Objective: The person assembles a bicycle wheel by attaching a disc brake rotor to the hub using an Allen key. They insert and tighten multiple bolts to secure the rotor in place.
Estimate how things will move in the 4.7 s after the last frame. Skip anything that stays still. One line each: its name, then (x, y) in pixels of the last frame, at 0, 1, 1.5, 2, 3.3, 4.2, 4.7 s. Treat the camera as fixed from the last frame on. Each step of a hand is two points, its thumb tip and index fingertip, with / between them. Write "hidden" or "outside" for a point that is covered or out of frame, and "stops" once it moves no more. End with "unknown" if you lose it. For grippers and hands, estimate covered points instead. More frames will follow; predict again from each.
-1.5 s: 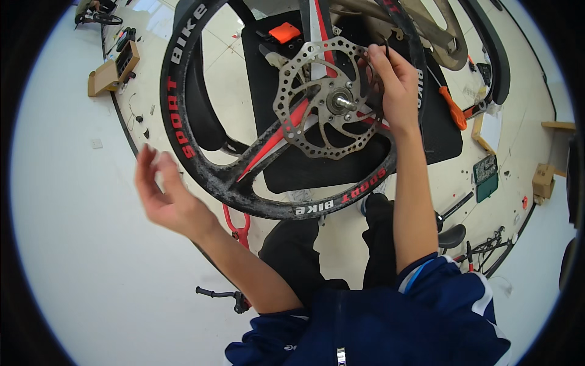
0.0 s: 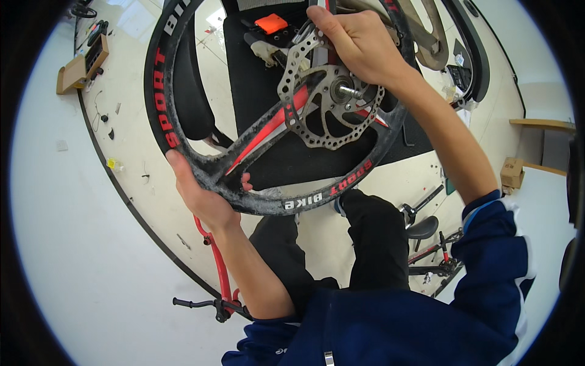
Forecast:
black Allen key: hidden (362, 114) (360, 114) hidden (398, 113) (396, 133) (385, 113)
left hand: (167, 152)/(203, 142) (162, 155)/(203, 155) (159, 156)/(201, 157) (162, 157)/(203, 151) (160, 157)/(199, 152) (144, 181)/(156, 170) (288, 79)/(276, 71)
right hand: (316, 10)/(338, 39) (372, 122)/(369, 155) (363, 122)/(360, 148) (375, 110)/(385, 86) (382, 111)/(385, 101) (365, 117)/(370, 92) (401, 95)/(389, 91)

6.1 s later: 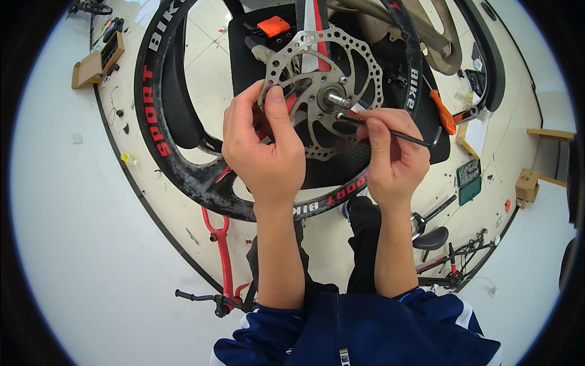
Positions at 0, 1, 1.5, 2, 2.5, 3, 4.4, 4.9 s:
black Allen key: (393, 133) (402, 159) (400, 158) (408, 136) (397, 149) (391, 164) (392, 164) (385, 132)
left hand: (275, 92)/(265, 85) (372, 160)/(391, 147) (365, 155)/(391, 141) (384, 156)/(403, 131) (375, 139)/(389, 127) (363, 160)/(392, 138) (372, 156)/(399, 136) (367, 127)/(372, 111)
right hand: (366, 120)/(365, 116) (348, 138)/(359, 116) (349, 137)/(355, 118) (348, 142)/(361, 125) (353, 139)/(355, 124) (353, 145)/(358, 131) (345, 135)/(354, 123) (347, 129)/(357, 122)

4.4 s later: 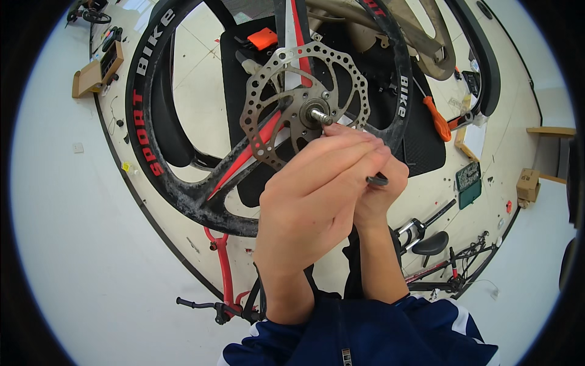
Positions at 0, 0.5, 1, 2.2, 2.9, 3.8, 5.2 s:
black Allen key: (375, 180) (368, 148) (384, 150) (386, 123) (386, 136) (401, 127) (379, 87)
left hand: (354, 172)/(379, 153) (349, 144)/(349, 130) (347, 145)/(364, 136) (319, 137)/(317, 127) (323, 140)/(324, 126) (329, 148)/(316, 145) (258, 140)/(262, 158)
right hand: (329, 151)/(338, 139) (330, 145)/(340, 138) (331, 142)/(342, 131) (352, 123)/(351, 111) (350, 131)/(345, 122) (375, 119)/(371, 119) (363, 96)/(346, 95)

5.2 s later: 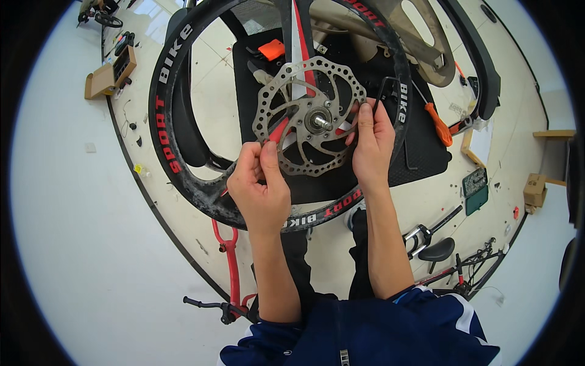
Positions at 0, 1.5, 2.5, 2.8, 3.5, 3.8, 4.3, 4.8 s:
black Allen key: (380, 94) (376, 90) (373, 111) (364, 105) (334, 99) stops
left hand: (268, 142)/(273, 160) (258, 139)/(268, 147) (261, 134)/(273, 142) (260, 135)/(274, 141) (264, 136)/(275, 142) (265, 134)/(277, 141) (269, 134)/(276, 152) (273, 133)/(279, 153)
right hand: (365, 103)/(350, 102) (367, 97)/(352, 113) (387, 115)/(359, 104) (372, 109)/(361, 108) (337, 103)/(339, 104) (335, 108)/(340, 107) (344, 110)/(338, 103) (333, 105)/(340, 111)

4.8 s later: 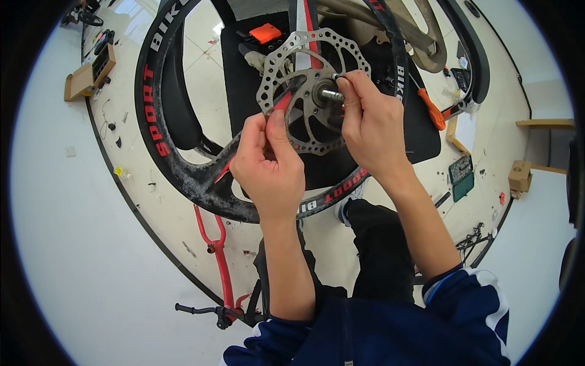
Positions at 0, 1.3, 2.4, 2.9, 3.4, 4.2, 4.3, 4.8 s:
black Allen key: (339, 77) hidden (379, 100) (386, 99) (400, 119) (423, 161) (431, 104) (419, 38)
left hand: (275, 113)/(280, 135) (276, 113)/(284, 130) (266, 112)/(273, 121) (268, 111)/(276, 122) (272, 109)/(279, 127) (277, 111)/(284, 126) (276, 113)/(282, 129) (264, 116)/(274, 127)
right hand: (338, 84)/(345, 90) (412, 76)/(404, 81) (365, 93)/(355, 88) (376, 101)/(367, 99) (311, 154)/(315, 146) (386, 164)/(388, 148) (395, 119)/(395, 100) (381, 39)/(380, 26)

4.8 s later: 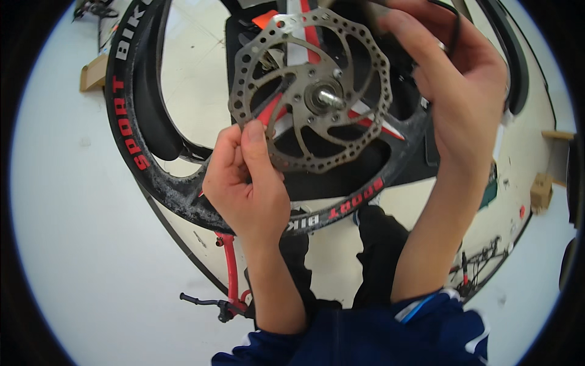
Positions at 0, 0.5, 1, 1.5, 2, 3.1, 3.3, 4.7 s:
black Allen key: (453, 27) (399, 38) (401, 40) (402, 40) (404, 37) (375, 48) (375, 48) (452, 35)
right hand: (403, 26)/(402, 10) (379, 35)/(366, 33) (380, 34)/(365, 34) (380, 31)/(365, 30) (383, 29)/(372, 25) (337, 75)/(334, 61) (332, 76)/(332, 64) (482, 17)/(424, 21)

